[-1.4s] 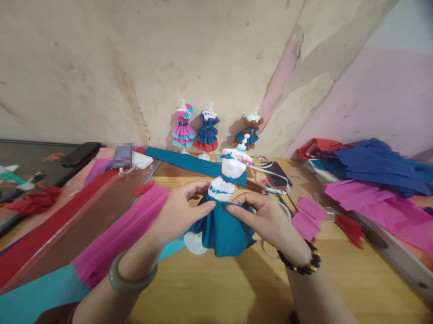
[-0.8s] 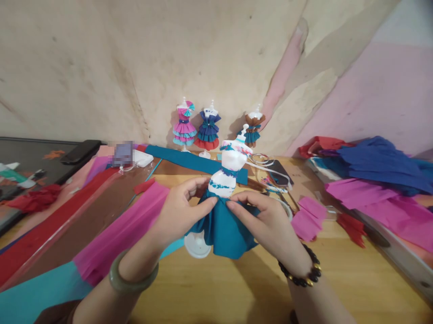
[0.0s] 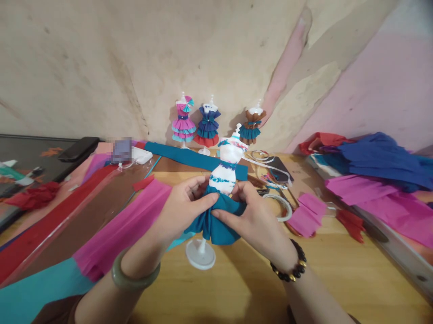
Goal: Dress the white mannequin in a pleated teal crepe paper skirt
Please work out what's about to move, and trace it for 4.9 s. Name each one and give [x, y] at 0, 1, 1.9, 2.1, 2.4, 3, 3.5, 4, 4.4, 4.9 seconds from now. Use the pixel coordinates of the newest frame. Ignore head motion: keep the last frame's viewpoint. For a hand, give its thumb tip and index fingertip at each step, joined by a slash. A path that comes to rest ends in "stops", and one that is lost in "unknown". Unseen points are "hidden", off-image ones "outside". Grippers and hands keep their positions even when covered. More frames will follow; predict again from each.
white miniature mannequin: [223, 176] [221, 175] [224, 177] [225, 178] [225, 179] [228, 182] [210, 175] [208, 174] [201, 169] [203, 169]
teal crepe paper skirt: [218, 221] [227, 228] [228, 226] [226, 227] [227, 226] [228, 229] [213, 214] [206, 212] [197, 209] [197, 215]
left hand: [222, 195]/[222, 181] [218, 193]/[213, 177] [221, 193]/[218, 177] [221, 194]/[217, 176] [222, 195]/[219, 176] [226, 199]/[220, 182] [212, 186]/[205, 178] [207, 184]/[203, 180] [201, 180]/[198, 176] [203, 180]/[200, 179]
right hand: [216, 210]/[230, 199] [229, 202]/[224, 203] [228, 200]/[228, 200] [227, 200]/[229, 202] [227, 199]/[231, 202] [229, 200]/[237, 205] [221, 211]/[228, 193] [212, 237]/[200, 232] [200, 244]/[191, 243] [212, 226]/[197, 215]

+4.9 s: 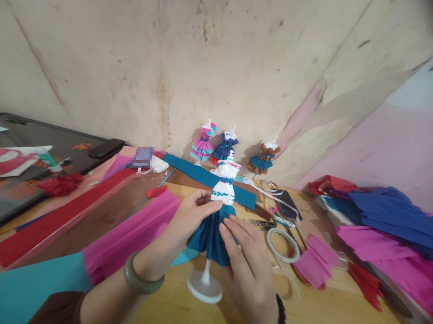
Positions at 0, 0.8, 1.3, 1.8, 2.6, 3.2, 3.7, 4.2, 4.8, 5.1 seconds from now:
white miniature mannequin: [223, 191] [217, 184] [218, 187] [223, 194] [234, 201] [243, 209] [248, 209] [246, 210] [241, 203] [239, 202]
teal crepe paper skirt: [213, 234] [211, 222] [213, 224] [215, 229] [222, 241] [228, 247] [232, 244] [232, 248] [236, 244] [238, 244]
left hand: [223, 201]/[218, 199] [216, 192]/[211, 192] [219, 194]/[217, 199] [226, 202]/[223, 206] [232, 214]/[230, 201] [237, 221]/[230, 198] [237, 221]/[228, 195] [238, 224]/[239, 212] [233, 217]/[235, 209] [231, 215]/[231, 209]
right hand: [227, 249]/[215, 234] [222, 262]/[211, 262] [227, 244]/[219, 239] [226, 248]/[217, 244] [238, 226]/[247, 203] [238, 226]/[237, 208] [242, 225]/[241, 209] [241, 226]/[239, 209] [242, 225]/[238, 210] [244, 223]/[246, 230]

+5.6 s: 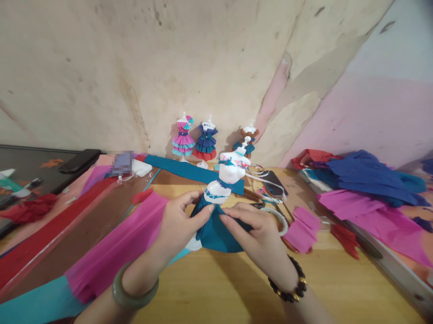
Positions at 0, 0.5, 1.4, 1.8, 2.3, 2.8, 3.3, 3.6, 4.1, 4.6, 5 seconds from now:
white miniature mannequin: [219, 192] [220, 192] [224, 194] [225, 192] [223, 194] [214, 187] [202, 180] [204, 182] [205, 182] [214, 188] [219, 191]
teal crepe paper skirt: [217, 230] [218, 231] [222, 233] [219, 233] [219, 234] [214, 227] [205, 214] [211, 215] [203, 217] [212, 230] [223, 237]
left hand: [211, 206]/[211, 198] [212, 206]/[211, 198] [216, 210]/[218, 204] [220, 209]/[222, 203] [222, 212]/[219, 204] [214, 201]/[212, 199] [202, 192]/[200, 196] [204, 194]/[203, 198] [203, 194]/[202, 197] [211, 203]/[212, 196] [217, 207]/[219, 201]
right hand: [223, 216]/[216, 219] [225, 214]/[221, 215] [226, 212]/[228, 214] [228, 211]/[231, 215] [227, 212]/[228, 215] [224, 219]/[229, 199] [217, 233]/[204, 227] [215, 243]/[200, 243] [200, 253]/[191, 252] [236, 214]/[234, 203] [226, 211]/[228, 211]

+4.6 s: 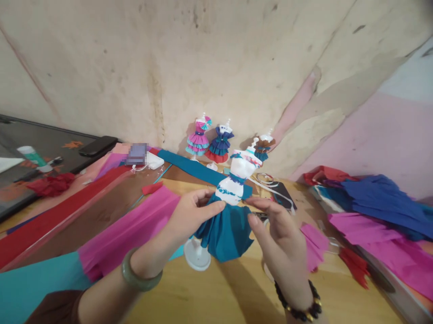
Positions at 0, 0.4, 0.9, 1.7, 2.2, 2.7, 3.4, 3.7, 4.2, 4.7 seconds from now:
white miniature mannequin: [230, 190] [234, 193] [234, 192] [235, 197] [237, 199] [237, 198] [238, 197] [235, 200] [213, 181] [216, 184]
teal crepe paper skirt: [225, 230] [235, 240] [236, 240] [239, 244] [241, 247] [236, 244] [238, 245] [236, 245] [215, 217] [211, 222]
left hand: [227, 203]/[226, 197] [232, 208]/[233, 203] [231, 207]/[229, 196] [230, 210]/[226, 200] [230, 211]/[225, 201] [231, 212]/[226, 201] [235, 213]/[228, 205] [234, 213]/[227, 206] [216, 190]/[208, 192] [218, 194]/[211, 195]
right hand: [251, 219]/[250, 207] [240, 214]/[241, 215] [244, 218]/[243, 219] [243, 221]/[243, 225] [242, 224]/[237, 225] [241, 216]/[240, 219] [241, 215]/[243, 220] [240, 217]/[242, 221] [237, 242]/[234, 211] [227, 245]/[216, 241]

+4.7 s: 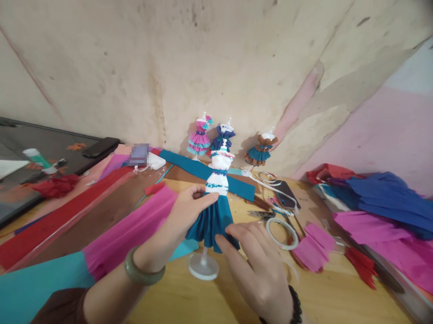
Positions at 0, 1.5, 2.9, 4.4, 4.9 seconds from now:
white miniature mannequin: [217, 184] [238, 201] [235, 196] [232, 192] [235, 194]
teal crepe paper skirt: [213, 221] [230, 242] [237, 244] [237, 240] [236, 240]
left hand: [219, 194]/[213, 195] [240, 217]/[234, 206] [233, 210]/[228, 198] stops
right hand: [229, 245]/[218, 240] [235, 218]/[244, 194] [240, 222]/[239, 221] [236, 221]/[237, 222] [240, 222]/[237, 220]

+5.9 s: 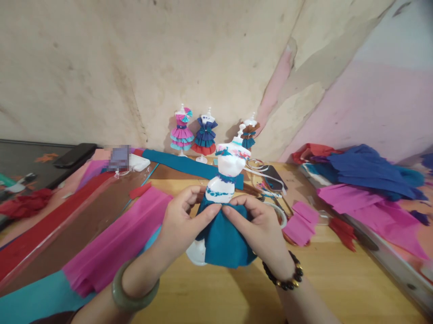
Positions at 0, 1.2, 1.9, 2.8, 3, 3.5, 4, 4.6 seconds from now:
white miniature mannequin: [221, 189] [197, 178] [200, 179] [219, 193] [219, 192] [224, 189] [228, 187] [225, 189]
teal crepe paper skirt: [225, 237] [200, 214] [196, 216] [216, 236] [215, 234] [218, 223] [216, 224] [211, 227]
left hand: [217, 205]/[212, 195] [201, 189]/[198, 189] [202, 190]/[200, 192] [220, 207]/[219, 189] [218, 206]/[211, 184] [217, 203]/[219, 200] [210, 195]/[207, 194] [211, 199]/[204, 199]
right hand: [224, 207]/[226, 210] [222, 228]/[204, 220] [204, 245]/[195, 245] [222, 212]/[219, 192] [222, 210]/[219, 192] [224, 206]/[226, 189] [226, 204]/[230, 187] [224, 206]/[226, 188]

